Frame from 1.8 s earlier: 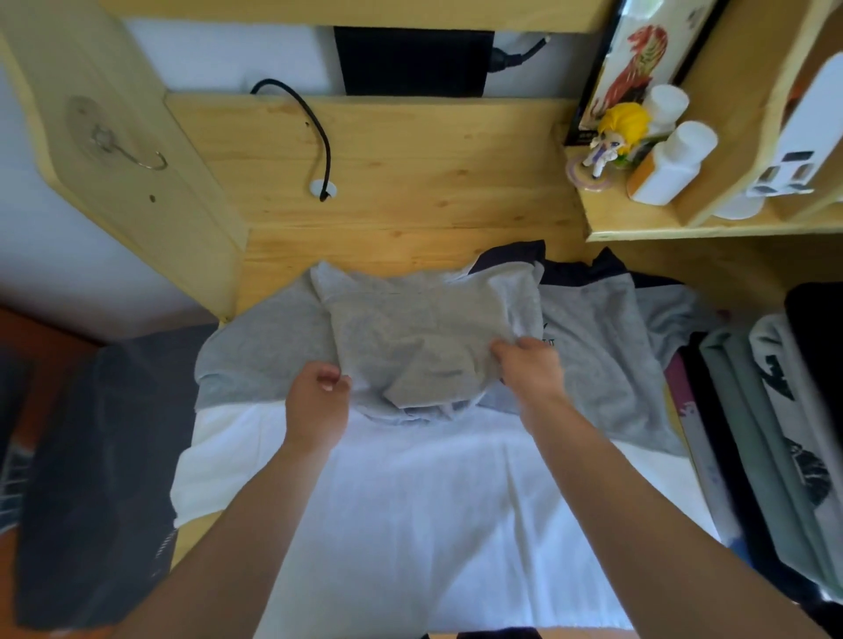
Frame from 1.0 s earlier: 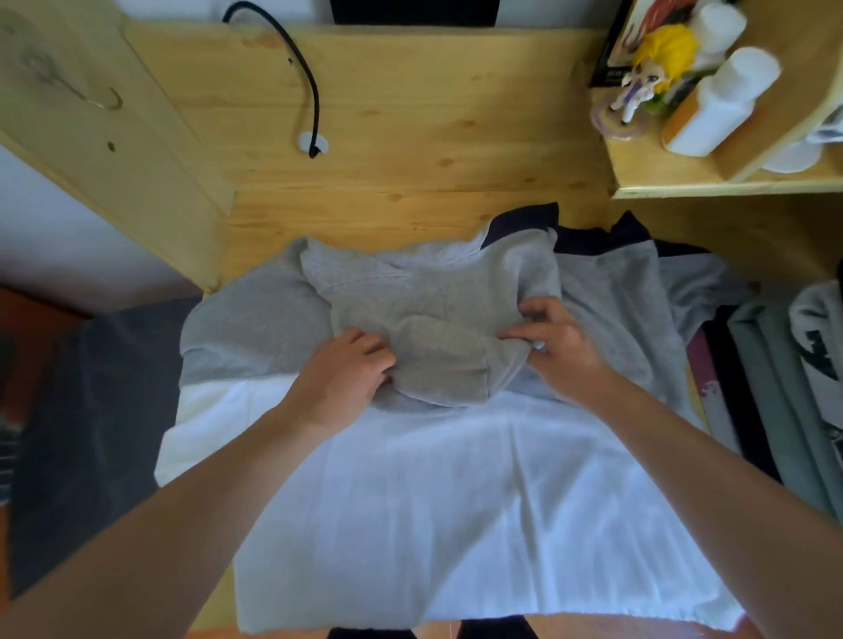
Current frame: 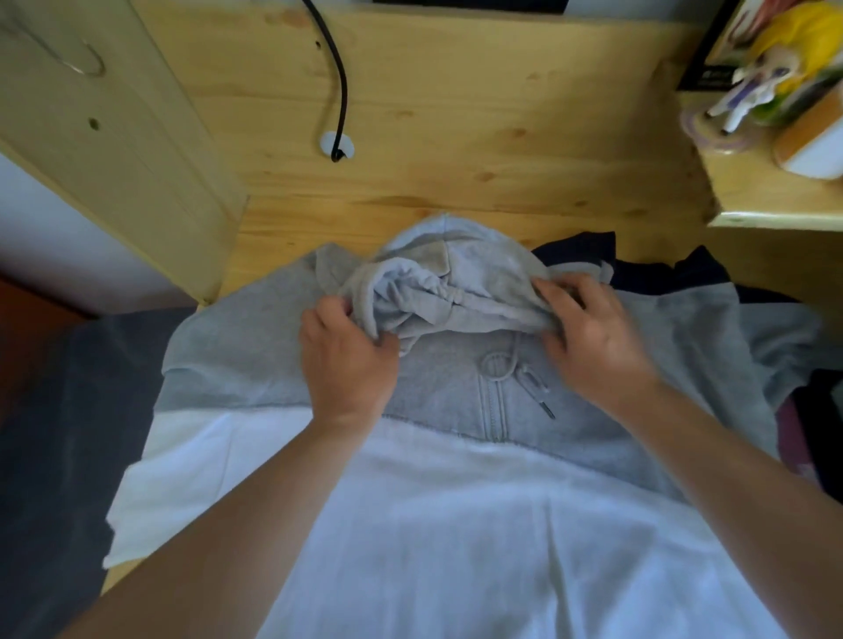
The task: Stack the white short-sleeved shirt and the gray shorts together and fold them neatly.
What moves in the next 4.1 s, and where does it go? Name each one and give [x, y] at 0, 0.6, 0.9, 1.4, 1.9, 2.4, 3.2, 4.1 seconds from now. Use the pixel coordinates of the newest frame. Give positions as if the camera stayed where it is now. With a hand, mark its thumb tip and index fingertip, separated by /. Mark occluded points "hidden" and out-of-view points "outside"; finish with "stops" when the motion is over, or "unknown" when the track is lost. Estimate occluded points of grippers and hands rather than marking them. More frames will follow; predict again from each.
gray and white short-sleeved hoodie: [461, 455] [468, 457] [467, 458] [466, 454] [470, 455] [481, 481] [477, 488] [470, 480]
left hand: [388, 331]/[352, 313] [315, 341]/[323, 323] [341, 321]/[343, 311] [345, 383]/[336, 362] [414, 310]/[391, 294] [362, 405]/[379, 392] [309, 346]/[320, 340] [477, 499]/[471, 426]
right hand: [541, 326]/[546, 277] [637, 316]/[624, 306] [582, 301]/[590, 286] [602, 368]/[582, 329] [529, 301]/[533, 290] [604, 390]/[598, 377] [630, 327]/[625, 319] [515, 371]/[528, 321]

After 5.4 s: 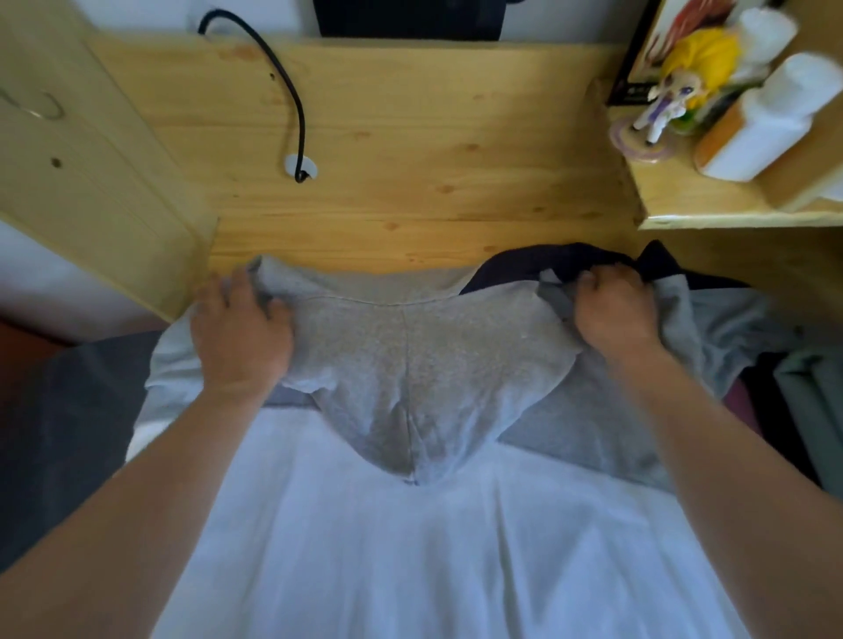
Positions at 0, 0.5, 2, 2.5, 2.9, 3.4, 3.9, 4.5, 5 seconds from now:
gray and white short-sleeved hoodie: [428, 461] [427, 458] [393, 453] [331, 475] [336, 517] [440, 512] [437, 494] [444, 487] [408, 480]
left hand: [277, 299]/[244, 271] [383, 349]/[370, 304] [118, 519]/[146, 504] outside [172, 504]/[204, 445] [187, 556]/[197, 507] [259, 324]/[277, 319] [334, 406]/[320, 351] [278, 371]/[266, 319]
right hand: [582, 275]/[588, 274] [528, 309]/[567, 280] [326, 357]/[338, 306] [261, 356]/[307, 331] [312, 449]/[314, 406] [403, 494]/[384, 461] [406, 511]/[392, 511] [383, 461]/[405, 409] [344, 418]/[357, 377]

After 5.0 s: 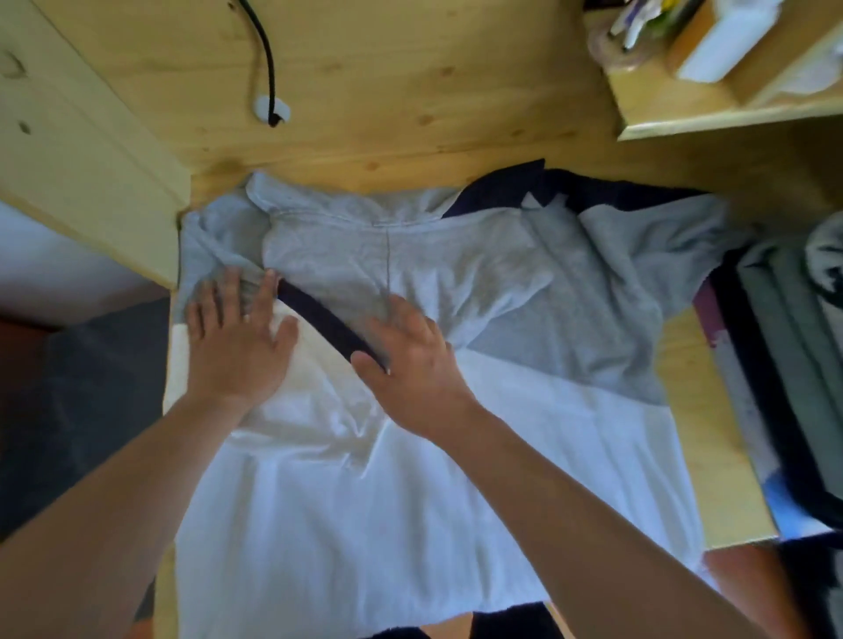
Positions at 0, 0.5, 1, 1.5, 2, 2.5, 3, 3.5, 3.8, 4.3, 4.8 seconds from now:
gray and white short-sleeved hoodie: [421, 402] [430, 386] [447, 389] [416, 400] [424, 407] [421, 396] [420, 393] [421, 401] [418, 405] [419, 400] [438, 368]
left hand: [285, 322]/[263, 274] [485, 330]/[474, 282] [462, 293]/[464, 270] [463, 352]/[454, 360] [458, 372]/[427, 347] [463, 328]/[472, 353] [454, 375]/[453, 324] [482, 366]/[466, 321] [389, 405]/[348, 368] [449, 361]/[402, 318] [489, 355]/[496, 303]
right hand: [359, 353]/[363, 316] [682, 270]/[676, 275] [625, 284]/[617, 267] [601, 359]/[597, 320] [655, 338]/[638, 313] [574, 182]/[568, 194] [541, 228]/[548, 194] [515, 298]/[528, 248] [498, 329]/[492, 282] [463, 284]/[449, 239] [567, 322]/[586, 292]

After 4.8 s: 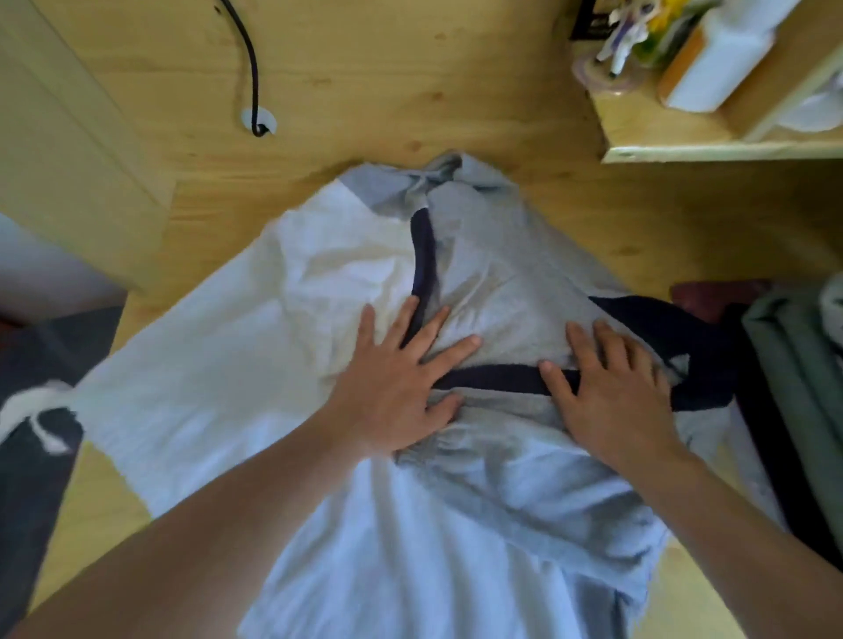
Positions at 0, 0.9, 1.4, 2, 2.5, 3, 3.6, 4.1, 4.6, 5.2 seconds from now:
gray and white short-sleeved hoodie: [402, 402] [402, 415] [387, 433] [385, 435] [397, 433] [388, 439] [370, 448] [376, 440] [390, 428] [397, 421]
left hand: [459, 393]/[472, 335] [271, 427]/[265, 380] outside [13, 635]/[22, 622] outside/[135, 593] outside/[171, 601] outside [71, 636]/[167, 585] [140, 636]/[157, 593] outside/[136, 631]
right hand: [548, 364]/[574, 334] [459, 377]/[482, 335] outside [602, 637]/outside [602, 635]/outside [238, 636]/[156, 559] outside/[233, 630] outside outside/[512, 615] outside/[511, 622]

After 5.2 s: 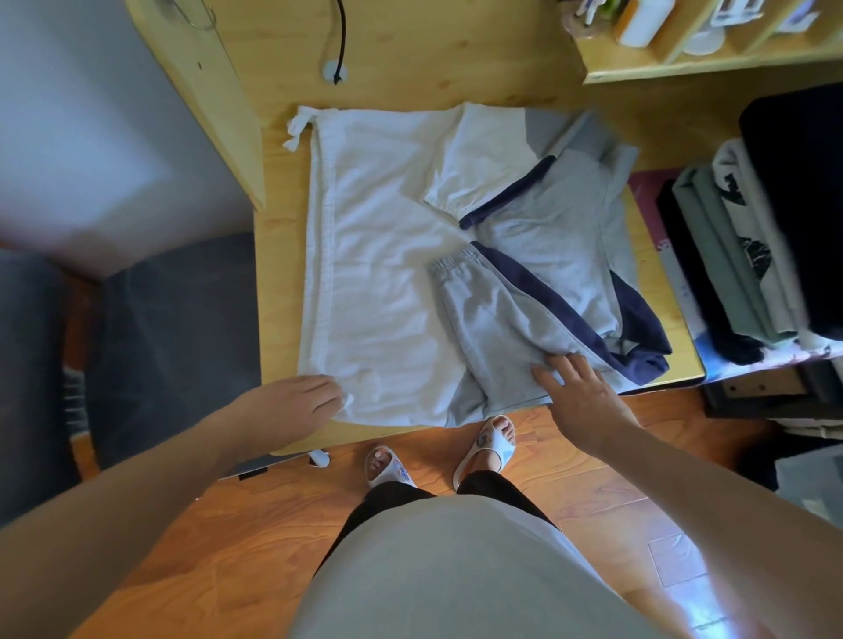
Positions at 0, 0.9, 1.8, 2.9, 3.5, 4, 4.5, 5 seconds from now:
gray and white short-sleeved hoodie: [468, 264] [470, 264] [464, 254] [477, 250] [461, 247] [465, 242] [466, 248] [471, 252]
left hand: [297, 414]/[332, 398] [312, 408]/[332, 404] [353, 304]/[350, 261] [325, 298]/[291, 275] [326, 295]/[332, 299] [339, 275]/[330, 245] [342, 211]/[332, 188] [319, 181]/[318, 176]
right hand: [570, 416]/[544, 373] [592, 385]/[558, 354] [542, 265]/[527, 249] [508, 271]/[516, 246] [501, 262]/[515, 244] [491, 264]/[489, 232] [502, 183]/[499, 156] [515, 160]/[531, 151]

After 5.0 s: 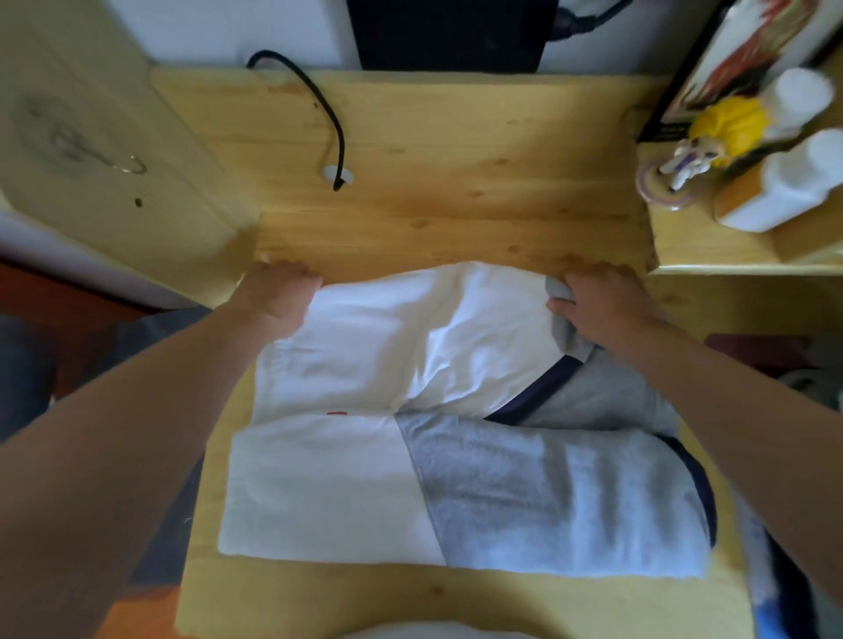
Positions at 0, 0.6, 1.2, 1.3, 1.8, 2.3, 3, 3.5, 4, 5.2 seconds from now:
gray and white short-sleeved hoodie: [468, 419] [456, 471] [456, 473] [456, 474] [457, 489] [442, 481] [487, 482] [485, 480] [479, 481] [458, 475]
left hand: [303, 299]/[304, 290] [246, 366]/[254, 362] [282, 444]/[282, 409] [269, 431]/[277, 414] [245, 471]/[248, 475] [526, 535]/[543, 475] [511, 516]/[515, 463] [281, 440]/[256, 442] [264, 455]/[240, 442] [320, 443]/[303, 398]
right hand: [551, 303]/[574, 298] [632, 433]/[628, 418] [613, 470]/[597, 452] [616, 457]/[605, 442] [602, 515]/[584, 491] [623, 485]/[616, 441] [529, 453]/[543, 407] stops

